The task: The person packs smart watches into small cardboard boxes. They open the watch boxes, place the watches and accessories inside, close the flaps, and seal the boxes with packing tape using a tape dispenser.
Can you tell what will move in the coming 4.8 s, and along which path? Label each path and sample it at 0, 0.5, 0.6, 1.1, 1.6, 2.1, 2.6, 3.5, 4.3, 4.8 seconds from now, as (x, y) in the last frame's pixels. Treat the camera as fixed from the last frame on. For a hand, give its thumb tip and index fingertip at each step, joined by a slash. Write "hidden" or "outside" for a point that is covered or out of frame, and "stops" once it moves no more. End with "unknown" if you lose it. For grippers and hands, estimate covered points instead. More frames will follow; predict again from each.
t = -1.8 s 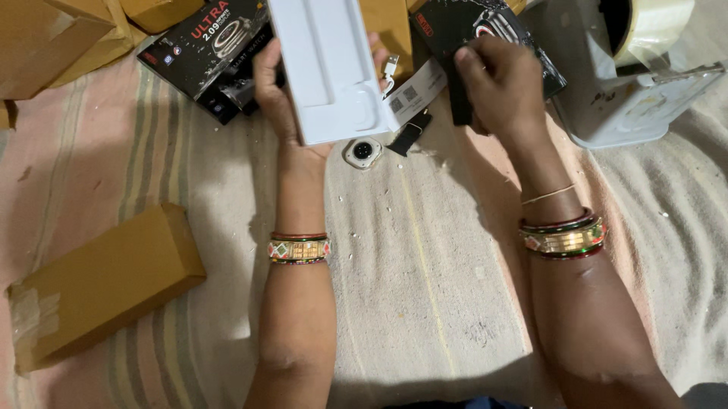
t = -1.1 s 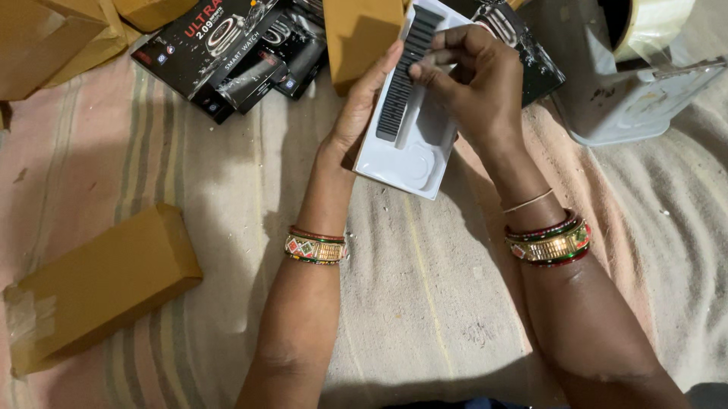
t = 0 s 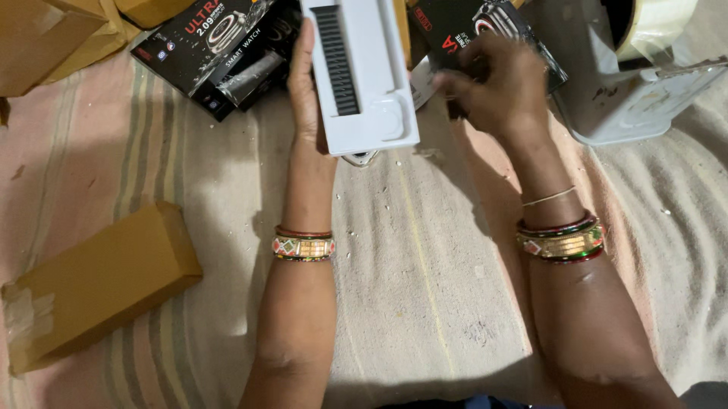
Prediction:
white plastic watch tray: (362, 70) (421, 97) (421, 97) (308, 61) (320, 60) (310, 58) (321, 57) (332, 58) (344, 61) (336, 60)
long black ribbed watch strap: (337, 61) (405, 108) (405, 108) (291, 64) (303, 63) (297, 65) (307, 66) (316, 67) (337, 73) (332, 74)
short black watch strap with buckle: (418, 93) (426, 51) (419, 59) (271, 28) (285, 21) (276, 28) (289, 24) (300, 23) (313, 35) (303, 38)
smart watch body: (361, 157) (361, 157) (361, 157) (361, 157) (366, 141) (471, 28) (507, 37) (515, 60) (419, 57) (402, 77)
left hand: (306, 25)/(370, 15) (392, 37)/(430, 43) (389, 36)/(428, 43) (242, 25)/(296, 3) (250, 22)/outside (239, 23)/outside (252, 20)/outside (267, 18)/outside (294, 41)/(331, 21) (284, 49)/(309, 22)
right hand: (437, 75)/(456, 65) (430, 52)/(450, 21) (426, 58)/(452, 20) (423, 85)/(420, 77) (359, 166)/(376, 145) (518, 7)/(453, 10) outside/(494, 23) outside/(476, 21) (433, 61)/(440, 39) (416, 65)/(426, 70)

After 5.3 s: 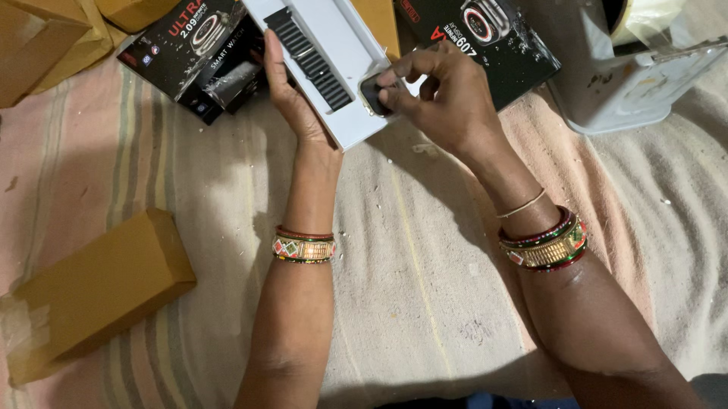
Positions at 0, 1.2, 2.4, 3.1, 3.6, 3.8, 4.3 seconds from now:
white plastic watch tray: (328, 66) (356, 73) (326, 67) (356, 74) (351, 73) (345, 87) (340, 99)
long black ribbed watch strap: (322, 78) (341, 82) (311, 78) (336, 83) (334, 85) (342, 82) hidden
short black watch strap with buckle: (292, 35) (325, 40) (287, 39) (318, 41) (313, 44) (319, 43) hidden
smart watch body: (378, 94) (392, 115) (370, 98) (406, 103) (406, 104) hidden hidden
white charging cable: hidden (388, 23) (345, 48) (373, 36) (360, 33) hidden hidden
white paper leaflet: (415, 83) hidden (436, 36) (367, 83) (366, 85) hidden hidden
black Ultra smart watch box lid: (483, 40) (483, 40) (483, 40) (458, 47) (452, 45) (376, 56) (362, 72)
left hand: (267, 46)/(304, 19) (302, 36)/(343, 38) (264, 36)/(305, 17) (297, 46)/(342, 23) (296, 44)/(337, 28) (298, 44)/(345, 23) (302, 38)/(356, 18)
right hand: (389, 95)/(390, 82) (403, 45)/(399, 38) (439, 26)/(448, 19) (430, 52)/outside (430, 66)/(465, 11) (378, 109)/(404, 40) (360, 130)/(389, 45)

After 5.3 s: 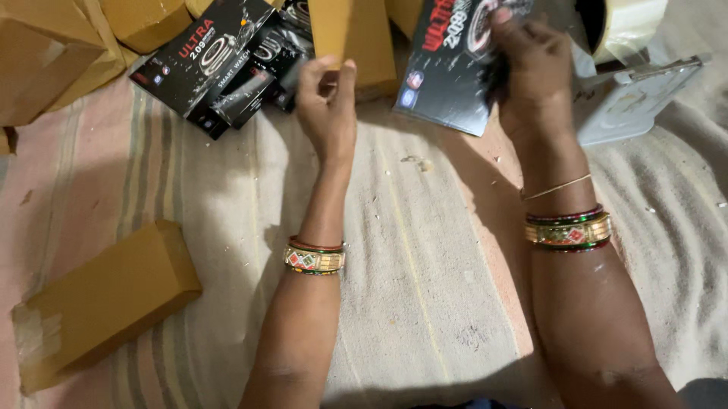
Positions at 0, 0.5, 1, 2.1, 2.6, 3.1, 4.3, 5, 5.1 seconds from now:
black Ultra smart watch box lid: (457, 57) (495, 34) (491, 30) outside outside outside (387, 7) (392, 18) hidden
small brown cardboard box: (355, 43) (362, 45) (392, 63) (354, 61) (367, 30) (378, 58) (381, 54) stops
left hand: (348, 63)/(335, 62) (356, 63)/(336, 52) (401, 72)/(384, 35) (340, 40)/(343, 12) (367, 48)/(350, 31) (336, 42)/outside (269, 38)/outside (348, 43)/(338, 6) (350, 40)/(337, 3)
right hand: (499, 18)/(486, 27) outside outside outside outside outside outside outside outside

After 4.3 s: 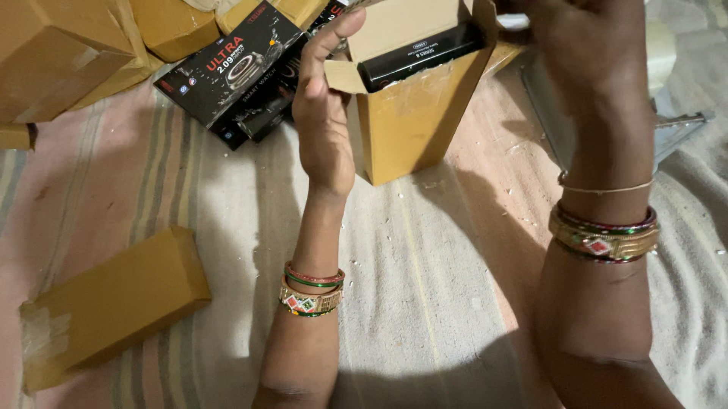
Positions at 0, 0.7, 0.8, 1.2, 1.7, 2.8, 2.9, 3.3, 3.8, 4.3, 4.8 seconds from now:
small brown cardboard box: (417, 105) (420, 106) (419, 107) (417, 113) (424, 115) (438, 108) (437, 107) (430, 110) (434, 107) (430, 120) (413, 130)
strip of clear packing tape: hidden hidden hidden hidden hidden hidden hidden (663, 121) (663, 161) (448, 79) (418, 70)
left hand: (310, 76)/(351, 31) (381, 86)/(375, 52) (383, 83)/(375, 49) (382, 88)/(389, 71) (414, 102)/(405, 74) (428, 84)/(406, 68) (429, 82)/(407, 65) (423, 79)/(400, 63) (429, 76)/(405, 57) (418, 93)/(406, 62) (427, 92)/(400, 70)
right hand: outside (462, 23)/(443, 8) (458, 33)/(444, 11) (451, 58)/(447, 27) (465, 86)/(453, 35) (719, 100)/(715, 112) outside/(727, 82) (694, 110)/(684, 140) (688, 148)/(688, 148) (500, 82)/(504, 68) (439, 81)/(464, 69)

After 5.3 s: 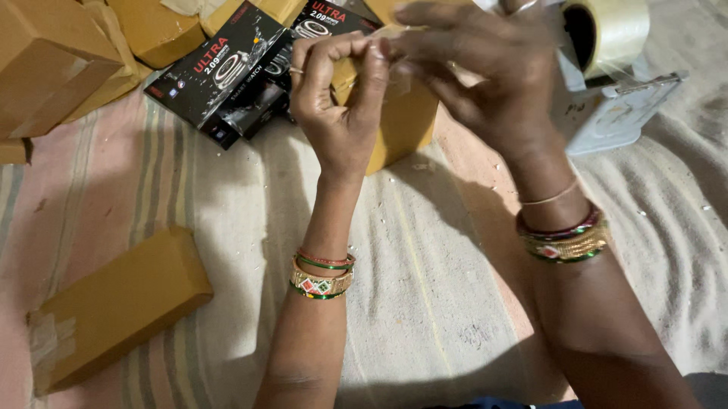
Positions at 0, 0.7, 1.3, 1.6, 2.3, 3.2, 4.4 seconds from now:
small brown cardboard box: (396, 108) (406, 104) (440, 64) (404, 89) (394, 98) (415, 112) (424, 103)
strip of clear packing tape: (392, 66) (407, 62) hidden hidden hidden hidden hidden
left hand: (375, 44)/(369, 40) (399, 54)/(382, 47) (383, 93)/(364, 79) (340, 81)/(328, 78) (338, 86)/(319, 81) (388, 96)/(362, 74) (287, 87)/(326, 86)
right hand: (410, 66)/(407, 52) (416, 50)/(410, 30) outside/(520, 15) (455, 63)/(467, 43) (408, 79)/(456, 31) (397, 119)/(418, 60) (472, 56)/(470, 45)

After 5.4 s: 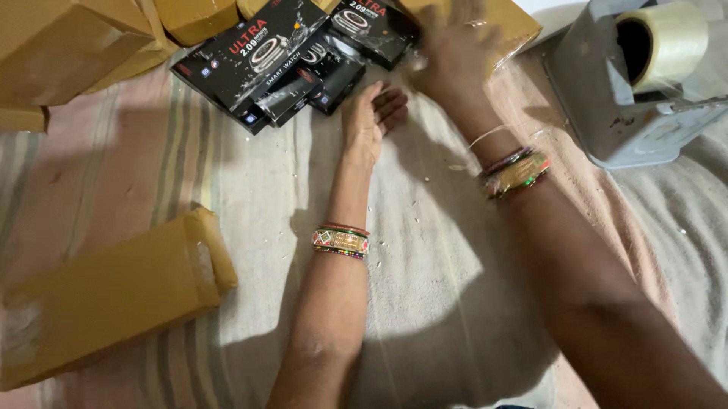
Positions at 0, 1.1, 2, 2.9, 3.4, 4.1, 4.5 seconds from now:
black Ultra smart watch box lid: (333, 73) (332, 69) (440, 99) (439, 81) (432, 83) (452, 70) (488, 62)
left hand: (378, 84)/(388, 83) (328, 86)/(333, 98) (452, 110)/(462, 121) (415, 87)/(425, 77) (400, 80)/(421, 83) (367, 82)/(402, 81) (356, 79)/(405, 64)
right hand: (407, 70)/(433, 6) (473, 55)/(484, 35) (439, 128)/(443, 86) (458, 100)/(438, 70) (451, 105)/(431, 62) (465, 76)/(442, 49) (503, 40)/(480, 44)

